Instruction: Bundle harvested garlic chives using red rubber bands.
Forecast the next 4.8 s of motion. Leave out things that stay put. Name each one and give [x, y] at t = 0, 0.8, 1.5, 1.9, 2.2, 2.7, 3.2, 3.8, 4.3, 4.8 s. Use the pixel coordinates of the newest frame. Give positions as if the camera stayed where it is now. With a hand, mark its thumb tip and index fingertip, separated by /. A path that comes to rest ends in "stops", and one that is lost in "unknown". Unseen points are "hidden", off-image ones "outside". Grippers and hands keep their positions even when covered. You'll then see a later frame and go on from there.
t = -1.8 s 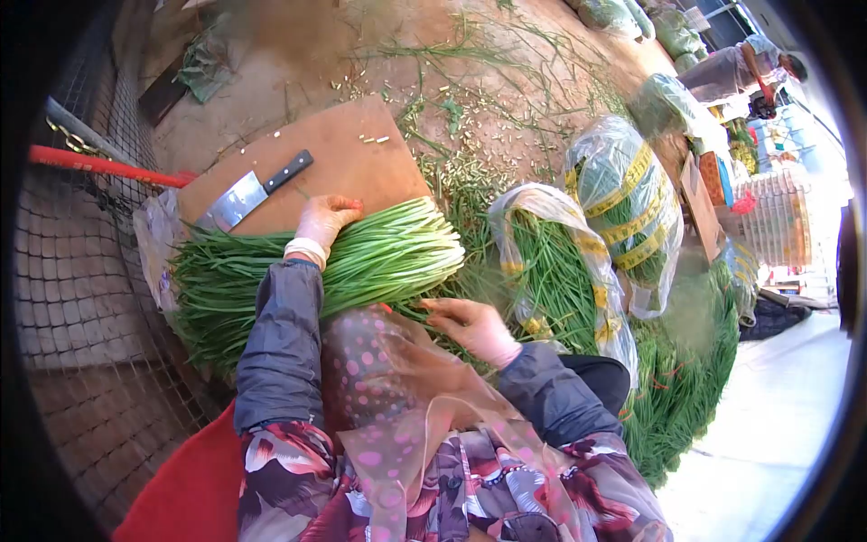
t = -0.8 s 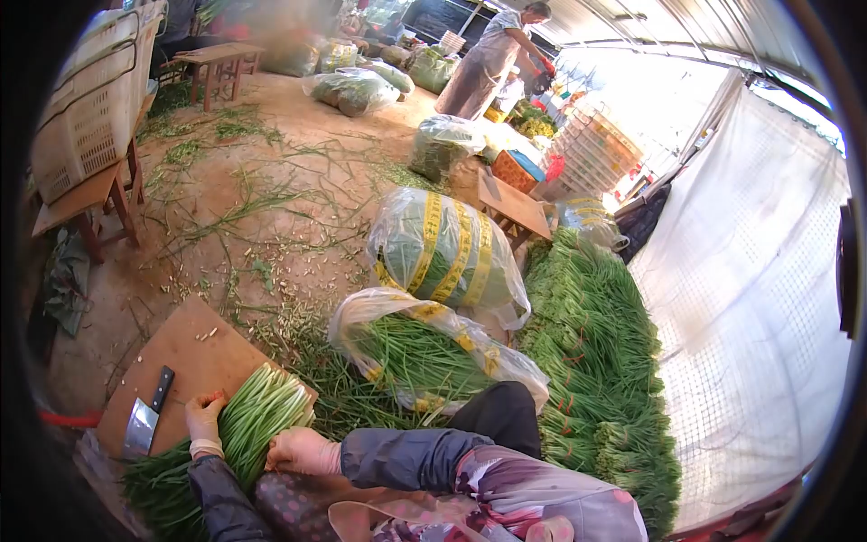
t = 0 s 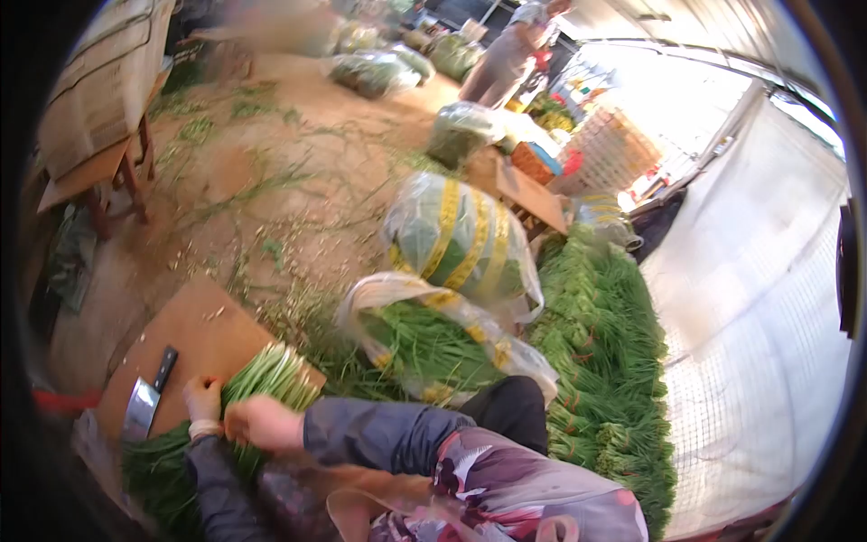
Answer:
red rubber band: hidden [235, 383] [235, 377] [247, 393] [256, 405] [253, 407] [257, 408] [255, 406] [252, 410] [275, 434]
left hand: [225, 363]/[222, 367] [232, 386]/[233, 382] [229, 384]/[229, 384] [244, 401]/[240, 404] [269, 421]/[266, 425] [332, 435]/[326, 432] [337, 434]/[331, 438] [332, 434]/[325, 430] [249, 441]/[264, 427] [243, 449]/[251, 423]
right hand: [246, 415]/[238, 414] [237, 394]/[241, 400] [237, 391]/[239, 398] [288, 428]/[232, 373] [285, 425]/[234, 370] [291, 424]/[236, 369] [293, 426]/[237, 371] [288, 426]/[239, 368] [213, 387]/[221, 331] [253, 434]/[266, 397]

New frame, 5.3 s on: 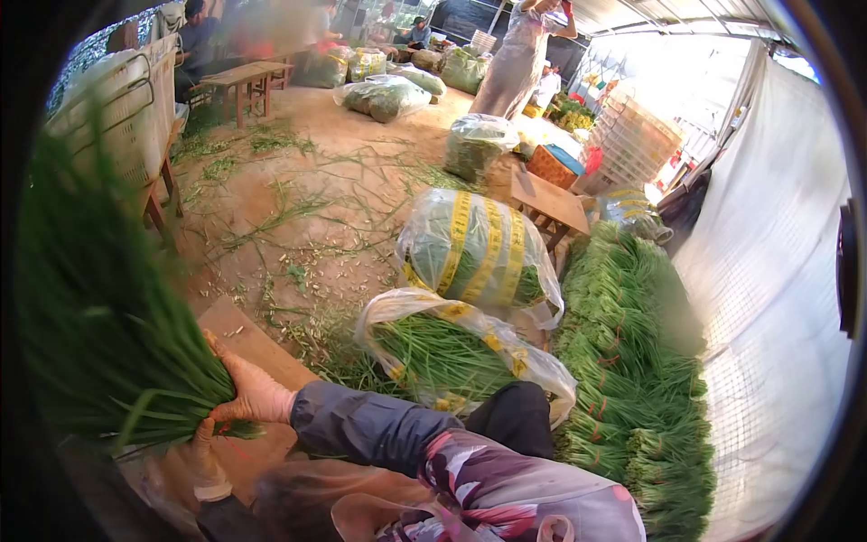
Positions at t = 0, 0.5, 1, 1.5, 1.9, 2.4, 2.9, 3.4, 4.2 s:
bunch of garlic chives: [142, 359] [169, 342] [157, 345] [254, 392] [255, 396] [255, 389] [256, 390] [257, 391] [266, 386]
red rubber band: hidden hidden hidden [239, 430] [244, 422] [254, 422] stops
left hand: [217, 420]/[196, 397] [231, 437]/[210, 411] [244, 418]/[227, 397] [223, 403]/[216, 396] [209, 429]/[184, 404] [265, 444]/[218, 386] [252, 432]/[224, 402] [258, 438]/[221, 399] [259, 413]/[220, 369]
right hand: [221, 418]/[215, 340] [253, 436]/[233, 386] [241, 432]/[226, 389] [267, 432]/[273, 439] [345, 432]/[349, 436] [269, 439]/[271, 445] [219, 405]/[216, 401] [265, 428]/[263, 417] [372, 429]/[375, 428]

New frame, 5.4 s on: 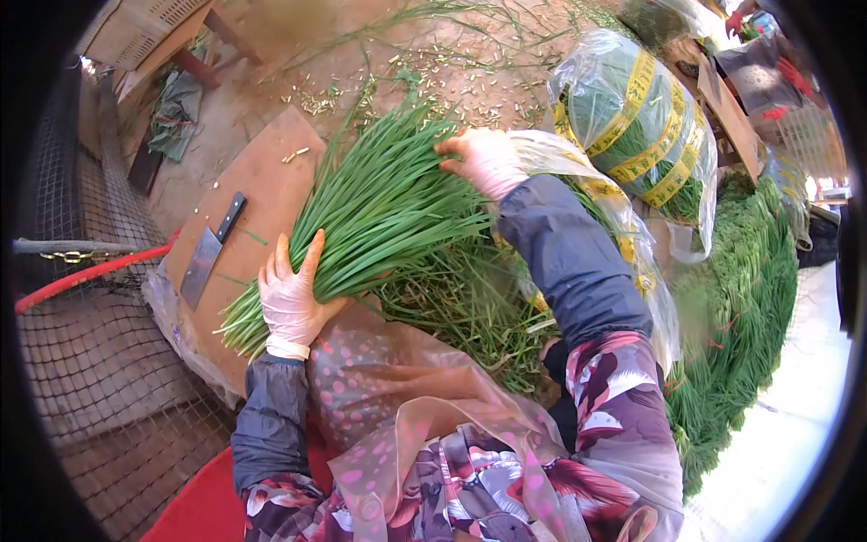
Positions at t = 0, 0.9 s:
right hand: [439, 158]/[440, 151] [532, 212]/[533, 211]

